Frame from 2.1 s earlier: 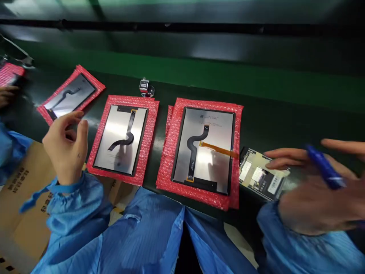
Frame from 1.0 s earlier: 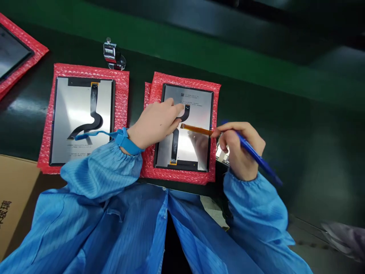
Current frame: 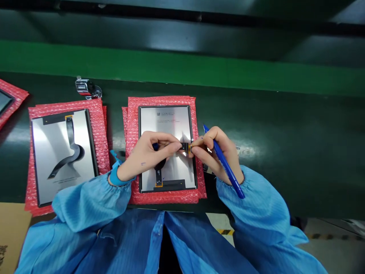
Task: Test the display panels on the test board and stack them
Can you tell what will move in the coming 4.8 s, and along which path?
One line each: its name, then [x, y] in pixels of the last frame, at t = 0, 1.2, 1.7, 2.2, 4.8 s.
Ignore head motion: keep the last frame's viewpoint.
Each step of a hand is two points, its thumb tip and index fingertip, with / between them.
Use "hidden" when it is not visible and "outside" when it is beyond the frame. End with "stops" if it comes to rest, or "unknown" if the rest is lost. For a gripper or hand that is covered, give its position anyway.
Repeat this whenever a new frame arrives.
blue pen: [224, 162] [218, 163] [218, 166] [199, 199] [240, 152]
display panel with black flex cable: [167, 148] [167, 148] [167, 148] [167, 148] [178, 136]
orange test board ribbon cable: [195, 148] [192, 148] [193, 153] [187, 137] hidden
left hand: [184, 145]/[181, 154] [180, 148]/[184, 153] [183, 156]/[183, 164] [142, 152]/[134, 157] [139, 134]/[153, 144]
right hand: [191, 147]/[209, 149] [187, 147]/[206, 153] [185, 156]/[203, 158] [185, 179]/[175, 170] [212, 124]/[207, 106]

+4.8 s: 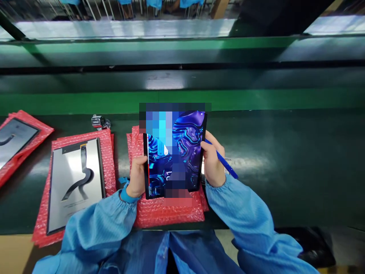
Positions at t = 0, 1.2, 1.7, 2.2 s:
blue pen: [224, 161] [225, 184] [236, 171] [251, 155]
display panel with black flex cable: [175, 154] hidden [178, 157] [183, 170]
right hand: [199, 142]/[193, 128] [199, 191]/[216, 199] unknown

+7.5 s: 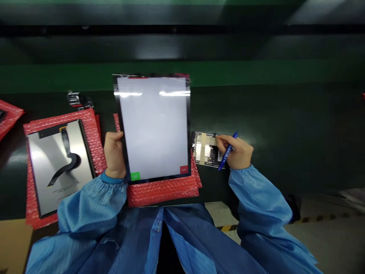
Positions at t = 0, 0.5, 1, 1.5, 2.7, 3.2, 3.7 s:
blue pen: [228, 151] [227, 152] [218, 160] [192, 144] [214, 143] [208, 151] [193, 200]
display panel with black flex cable: [155, 128] [155, 124] [156, 119] [153, 154] stops
orange test board ribbon cable: hidden hidden hidden [179, 137] [194, 136] [191, 143] [211, 141]
right hand: [219, 139]/[216, 138] [217, 139]/[215, 139] [189, 143]/[189, 133] [188, 132]/[179, 134] [187, 138]/[195, 126] [180, 145]/[192, 139] [172, 181]/[167, 179]

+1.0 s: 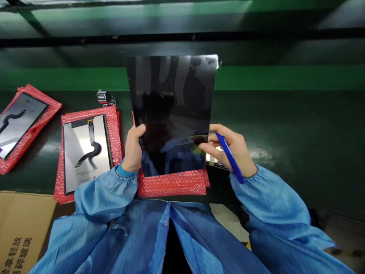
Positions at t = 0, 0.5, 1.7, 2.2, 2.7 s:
blue pen: [230, 158] [204, 143] [226, 142] [220, 149] [202, 192]
display panel with black flex cable: [172, 116] [166, 149] stops
orange test board ribbon cable: hidden [191, 135] [207, 134] [203, 140] [224, 139]
left hand: [142, 123]/[143, 128] [134, 150]/[154, 140] [187, 137]/[188, 140] [189, 143]/[188, 147] [131, 138]/[127, 140]
right hand: [202, 140]/[202, 131] [200, 131]/[191, 132] [200, 135]/[208, 125] [192, 141]/[205, 137] [183, 173]/[179, 170]

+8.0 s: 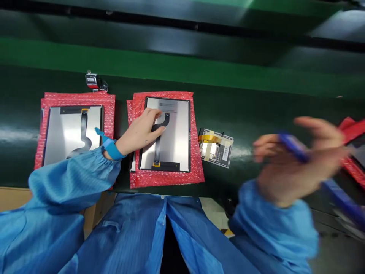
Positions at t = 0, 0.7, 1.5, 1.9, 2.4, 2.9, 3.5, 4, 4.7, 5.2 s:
blue pen: hidden [193, 168] [239, 144] [224, 133] [213, 144] [210, 144] [206, 150] [210, 180] [233, 169] [245, 163]
display panel with black flex cable: [166, 135] [166, 135] [166, 135] [166, 135] [166, 135] [166, 135] [166, 135] [166, 135] [143, 140] [130, 143]
orange test board ribbon cable: [210, 138] [210, 138] [210, 139] [197, 130] [190, 135] [189, 135] [188, 142] [193, 128] stops
left hand: [162, 127]/[161, 115] [162, 132]/[166, 126] [164, 146]/[171, 132] [176, 132]/[176, 138] [179, 133]/[180, 135] [176, 138]/[174, 144] [174, 146]/[173, 152] [143, 152]/[139, 158] [172, 158]/[175, 152] [101, 141]/[101, 135]

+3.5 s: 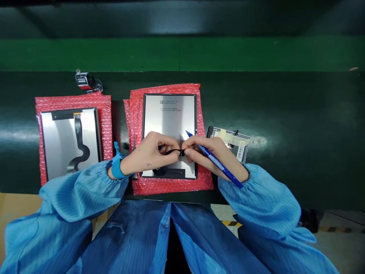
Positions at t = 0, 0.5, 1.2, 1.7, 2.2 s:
blue pen: [214, 159] [219, 197] [248, 181] [264, 172] [249, 151]
display panel with black flex cable: [170, 136] [170, 136] [145, 144] [130, 148] [163, 156]
orange test board ribbon cable: [192, 151] [196, 138] stops
left hand: [176, 154]/[174, 161] [141, 162]/[139, 166] [173, 170]/[177, 160] [98, 150]/[98, 143] [129, 151]/[129, 153]
right hand: [182, 150]/[183, 154] [197, 171]/[187, 160] unknown

